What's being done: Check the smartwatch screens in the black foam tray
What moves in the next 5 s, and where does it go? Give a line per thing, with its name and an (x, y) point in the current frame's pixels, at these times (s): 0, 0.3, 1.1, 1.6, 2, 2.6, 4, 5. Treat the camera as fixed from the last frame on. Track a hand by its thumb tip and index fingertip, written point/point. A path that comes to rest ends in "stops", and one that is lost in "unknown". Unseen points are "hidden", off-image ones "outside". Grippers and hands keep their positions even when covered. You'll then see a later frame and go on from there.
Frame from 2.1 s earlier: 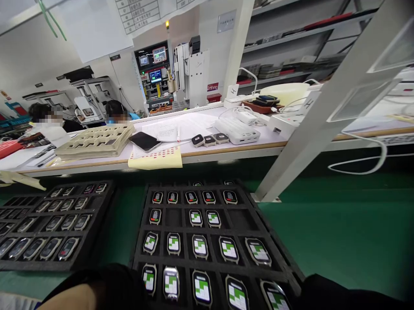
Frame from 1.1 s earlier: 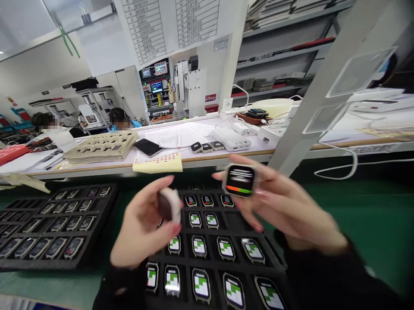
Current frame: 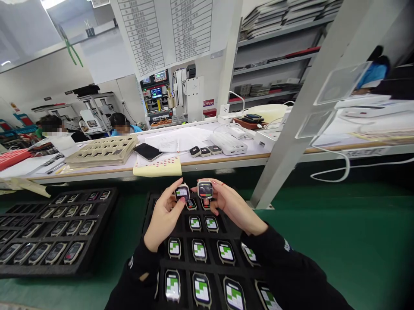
smartwatch with silver case: (182, 193) (181, 192) (178, 192) (180, 194) (181, 195) (181, 196) (181, 198) (196, 212)
smartwatch with silver case: (205, 189) (205, 189) (202, 189) (203, 192) (202, 193) (202, 195) (229, 221) hidden
left hand: (185, 198)/(182, 180) (186, 197)/(181, 179) (184, 196)/(179, 180) (183, 197)/(182, 183) (186, 201)/(182, 184) (183, 197)/(182, 184) (186, 203)/(180, 185) (202, 225)/(197, 195)
right hand: (209, 180)/(198, 181) (209, 181)/(198, 182) (202, 196)/(195, 180) (202, 195)/(195, 184) (202, 201)/(195, 185) (204, 196)/(195, 186) (223, 211)/(225, 219) (207, 210)/(204, 214)

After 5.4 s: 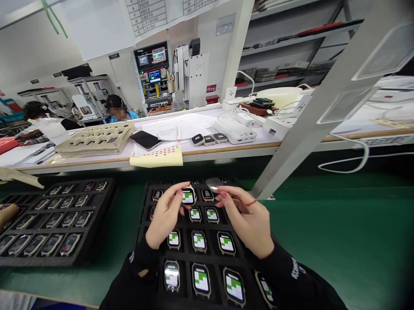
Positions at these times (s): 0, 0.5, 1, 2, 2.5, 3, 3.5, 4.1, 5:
smartwatch with silver case: (188, 196) (189, 196) (185, 192) (183, 191) (183, 193) (184, 194) (203, 203) stops
left hand: (183, 192)/(189, 184) (188, 196)/(189, 181) (187, 197)/(186, 179) (186, 194)/(184, 179) (189, 198)/(185, 180) (189, 198)/(186, 182) (202, 214)/(204, 188) (196, 205)/(202, 187) (201, 204)/(202, 188)
right hand: (224, 194)/(218, 191) (221, 194)/(214, 190) (217, 196)/(214, 196) (216, 198)/(212, 199) (215, 199)/(211, 200) (214, 197)/(213, 199) (207, 201)/(209, 206) stops

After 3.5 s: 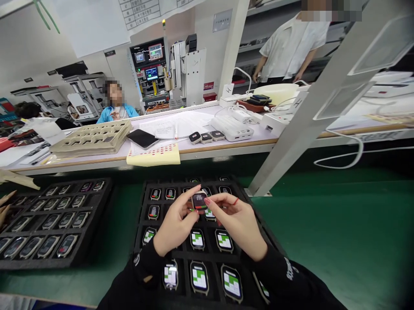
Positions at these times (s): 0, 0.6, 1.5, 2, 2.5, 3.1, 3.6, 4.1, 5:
left hand: (200, 213)/(201, 186) (193, 204)/(200, 185) (198, 202)/(199, 186) (198, 202)/(199, 186) (198, 202)/(199, 186) (198, 202)/(199, 186) (202, 206)/(205, 190) (195, 202)/(198, 187) (201, 218)/(196, 187)
right hand: (205, 199)/(206, 204) (204, 199)/(206, 203) (204, 200)/(206, 204) (203, 200)/(205, 205) (204, 199)/(205, 204) (204, 200)/(204, 204) (202, 200)/(201, 196) (208, 199)/(198, 192) (205, 205)/(196, 194)

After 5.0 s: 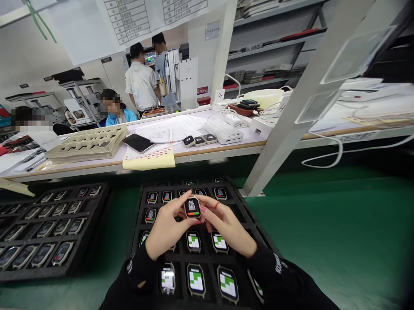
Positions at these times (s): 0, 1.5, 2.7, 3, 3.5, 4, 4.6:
smartwatch with silver case: (192, 208) (171, 209) hidden hidden hidden (169, 213) hidden
smartwatch with green and white screen: hidden (189, 215) (189, 215) (191, 216) (195, 212) (197, 223) (181, 210)
left hand: (196, 220)/(191, 190) (177, 219)/(174, 199) (187, 206)/(186, 211) (187, 208)/(191, 210) (193, 199)/(197, 202) (197, 213)/(200, 210) (188, 214)/(184, 198)
right hand: (199, 207)/(191, 196) (227, 187)/(214, 183) (221, 213)/(225, 203) (221, 205)/(228, 201) (221, 214)/(223, 202) (212, 203)/(217, 210) (202, 204)/(199, 207)

